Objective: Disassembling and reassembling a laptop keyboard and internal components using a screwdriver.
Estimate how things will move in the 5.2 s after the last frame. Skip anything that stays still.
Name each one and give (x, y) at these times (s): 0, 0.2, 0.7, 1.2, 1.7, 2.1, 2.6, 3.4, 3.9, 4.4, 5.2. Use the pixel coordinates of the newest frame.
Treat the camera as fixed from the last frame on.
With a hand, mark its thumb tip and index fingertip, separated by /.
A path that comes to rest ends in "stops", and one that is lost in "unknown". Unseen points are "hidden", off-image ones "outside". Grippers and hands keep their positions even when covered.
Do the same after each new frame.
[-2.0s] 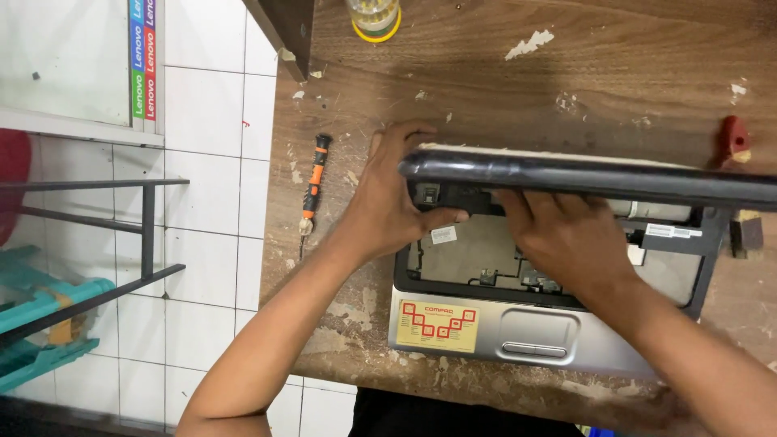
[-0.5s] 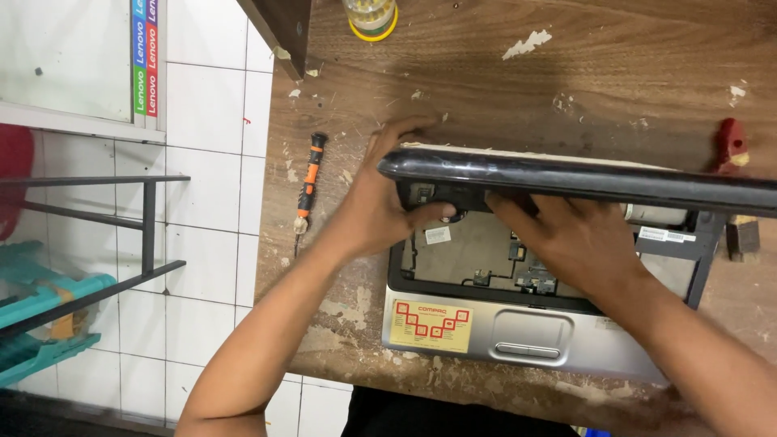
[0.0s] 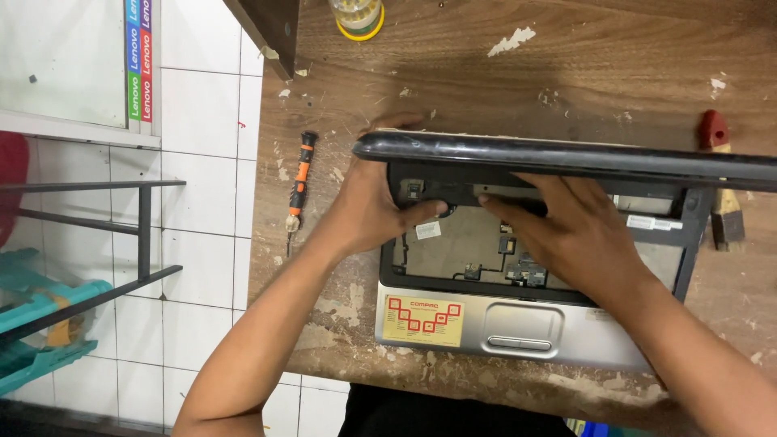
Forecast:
left hand: (443, 207)/(422, 128) (445, 199)/(428, 129) (464, 223)/(450, 219) (545, 233)/(550, 202) (529, 215)/(554, 221) (532, 221)/(545, 222) (535, 220)/(540, 222) (547, 232)/(575, 198) (547, 211)/(532, 216) (534, 195)/(529, 194) (481, 170)/(488, 182)
right hand: (519, 210)/(487, 204) (520, 210)/(484, 200) (671, 229)/(678, 206) (656, 248)/(676, 206) (661, 253)/(675, 214) (671, 256)/(687, 215) (667, 252)/(682, 213) (672, 259)/(688, 217) (660, 257)/(670, 216) (649, 270)/(677, 239) (654, 267)/(682, 254)

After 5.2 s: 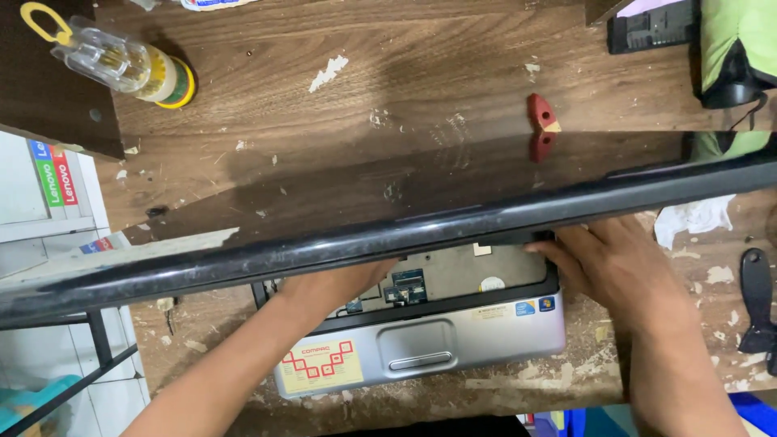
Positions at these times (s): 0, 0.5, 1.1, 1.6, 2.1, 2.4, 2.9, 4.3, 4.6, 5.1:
left hand: (343, 200)/(363, 206) (324, 226)/(368, 231) (370, 246)/(370, 250) (393, 266)/(385, 239) (390, 251)/(388, 245) (395, 253)/(399, 249) (391, 254)/(404, 247) (391, 265)/(402, 253) stops
right hand: (535, 252)/(557, 233) (545, 239)/(546, 223) (508, 236)/(495, 227) (447, 241)/(429, 226) (432, 227)/(400, 230) (444, 213)/(398, 227) (464, 212)/(408, 224) (453, 163)/(395, 179) (455, 167)/(392, 179) (449, 170)/(380, 192)

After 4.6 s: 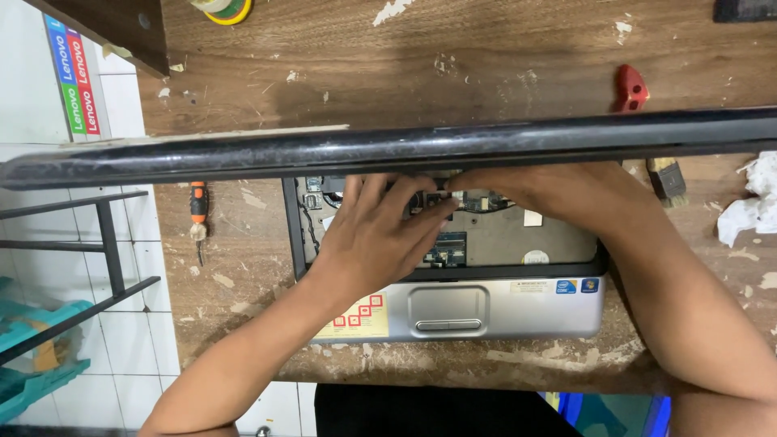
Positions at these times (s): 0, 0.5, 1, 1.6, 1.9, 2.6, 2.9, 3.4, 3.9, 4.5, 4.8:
left hand: (438, 219)/(451, 204) (438, 219)/(452, 204) (434, 218)/(450, 204) (432, 217)/(451, 204) (434, 218)/(450, 202) (431, 218)/(451, 198) (437, 213)/(439, 194) (442, 220)/(448, 188) (466, 254)/(450, 187) (467, 279)/(435, 192) (349, 237)/(334, 202)
right hand: (519, 124)/(451, 128) (515, 125)/(440, 137) (515, 139)/(455, 136) (512, 140)/(479, 126) (510, 152)/(479, 137) (512, 182)/(484, 165) (515, 193)/(480, 174) (505, 207)/(468, 192) (475, 227)/(468, 191) (468, 246)/(471, 194) (534, 265)/(536, 228)

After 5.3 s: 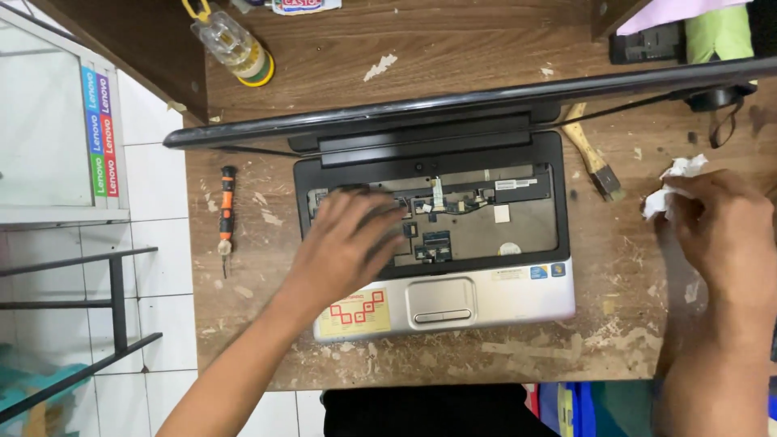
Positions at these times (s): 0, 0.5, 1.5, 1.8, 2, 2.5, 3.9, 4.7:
crumpled white tissue: (674, 188) (511, 197) (506, 195) (465, 198) (406, 199) (373, 210) hidden (647, 277)
black laptop keyboard: hidden hidden hidden hidden hidden hidden (599, 285) (428, 234)
left hand: (400, 244)/(399, 215) (440, 254)/(436, 197) (441, 246)/(438, 198) (419, 239)/(417, 205) (347, 211)/(348, 202) (248, 185)/(257, 190) (272, 204)/(277, 212) (337, 220)/(332, 197)
right hand: (675, 196)/(669, 177) (521, 217)/(505, 211) (514, 193)/(497, 195) (467, 191)/(453, 194) (413, 196)/(400, 194) (385, 205)/(375, 201) (625, 360)/(710, 269) (451, 237)/(430, 189)

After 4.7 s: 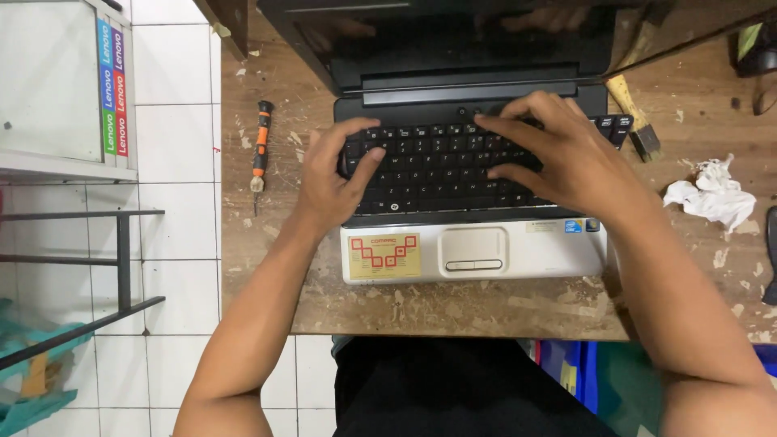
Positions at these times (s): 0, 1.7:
left hand: (380, 149)/(376, 126) (355, 146)/(340, 147)
right hand: (494, 174)/(481, 117) outside

